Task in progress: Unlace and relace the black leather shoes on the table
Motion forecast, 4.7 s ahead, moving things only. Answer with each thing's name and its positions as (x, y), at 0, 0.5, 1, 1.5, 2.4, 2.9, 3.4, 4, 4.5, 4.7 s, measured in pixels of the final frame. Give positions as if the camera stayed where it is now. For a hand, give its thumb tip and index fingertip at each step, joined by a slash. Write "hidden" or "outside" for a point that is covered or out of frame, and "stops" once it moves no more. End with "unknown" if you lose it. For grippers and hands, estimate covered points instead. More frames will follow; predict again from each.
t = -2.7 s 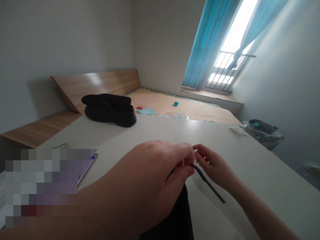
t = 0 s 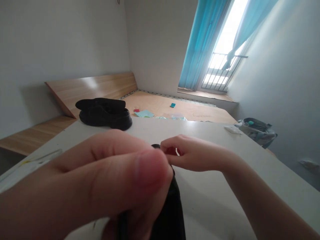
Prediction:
black leather shoe: (169, 203) (159, 196) (157, 195) (156, 197) (156, 197) (160, 197) (160, 197) (159, 197) (160, 198) (161, 199)
black shoelace: (162, 169) (160, 166) (176, 130) (164, 141) (166, 121) (203, 205) (162, 162) (164, 145) (182, 218) (175, 153)
right hand: (164, 159)/(172, 166) (163, 171)/(168, 172) (175, 116)/(192, 134) (168, 139)/(176, 154) (196, 150)/(210, 151) unknown

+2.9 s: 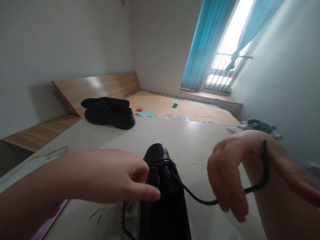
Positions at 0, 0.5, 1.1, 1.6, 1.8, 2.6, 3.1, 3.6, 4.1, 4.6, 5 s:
black shoelace: (207, 202) (165, 161) (169, 144) (188, 213) (178, 152) (180, 132) (182, 147) (158, 110) (179, 160) (191, 163) (162, 134)
left hand: (156, 192)/(135, 195) (162, 162)/(154, 175) (165, 125)/(162, 142) (193, 168)/(162, 201) (164, 154)/(161, 159) (161, 160)/(157, 167) (162, 157)/(159, 163) (138, 93)/(147, 119) (159, 155)/(158, 155) (151, 157)/(159, 151) (140, 127)/(145, 119)

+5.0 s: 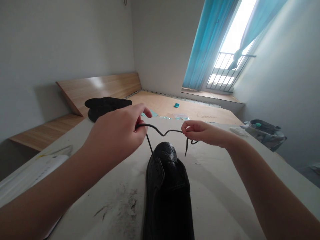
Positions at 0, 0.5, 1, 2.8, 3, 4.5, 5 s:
black leather shoe: (167, 192) (167, 192) (167, 192) (175, 213) (174, 204) (176, 193) (174, 208)
black shoelace: (165, 133) (170, 151) (199, 132) (201, 165) stops
black insole: hidden hidden hidden hidden (202, 207) hidden (183, 170)
left hand: (144, 126)/(149, 118) (172, 148)/(186, 150) (179, 179)/(194, 152) (166, 165)/(173, 167) (165, 174)/(172, 175) (164, 229)/(163, 216) (152, 229)/(164, 214)
right hand: (182, 136)/(185, 136) (177, 193)/(173, 173) (194, 136)/(203, 143) unknown

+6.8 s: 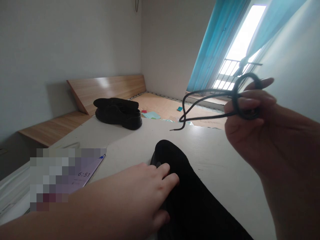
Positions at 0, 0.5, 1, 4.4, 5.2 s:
black leather shoe: (174, 207) (173, 207) (171, 209) (96, 119) (99, 126)
black leather shoe: (118, 117) (118, 117) (118, 117) (134, 118) (183, 147)
black shoelace: (220, 103) (199, 138) (173, 182) hidden hidden
black insole: (195, 193) (191, 197) (191, 202) (94, 110) (97, 109)
black insole: (116, 103) (116, 103) (116, 103) (132, 104) (195, 129)
left hand: (164, 213)/(175, 183) (181, 223)/(178, 197) (168, 215)/(169, 198) (124, 134)/(126, 127) (156, 175)/(160, 159)

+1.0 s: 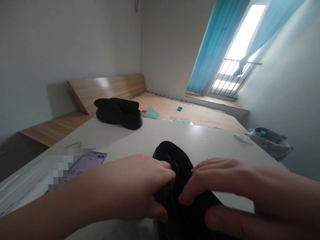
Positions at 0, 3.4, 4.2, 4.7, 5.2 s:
black leather shoe: (173, 207) (98, 119) (101, 126) stops
black leather shoe: (119, 117) (135, 117) (184, 147) (176, 170) (173, 188)
black shoelace: hidden hidden (188, 126) (184, 140) (182, 168)
black insole: (193, 200) (96, 109) (98, 109) stops
black insole: (117, 103) (134, 106) (189, 131) (183, 148) (185, 175)
left hand: (170, 213)/(171, 196) (125, 134)/(127, 127) (158, 174)/(161, 158) (160, 171)/(167, 155) (167, 199)/(179, 154)
right hand: (198, 217)/(179, 212) (145, 121)/(147, 118) (190, 165)/(193, 146) (180, 190)/(178, 181) (202, 199)/(212, 216)

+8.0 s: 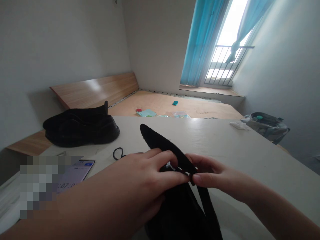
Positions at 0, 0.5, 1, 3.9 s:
black leather shoe: (178, 210) (177, 211) (179, 209) (166, 203)
black insole: (184, 163) (185, 170) (182, 161) hidden
left hand: (161, 189)/(191, 188) (156, 191)/(197, 194) (156, 201)/(199, 187) outside/(176, 189)
right hand: (189, 179)/(191, 178) (194, 190)/(192, 177) (194, 180)/(197, 174) (168, 218)/(159, 214)

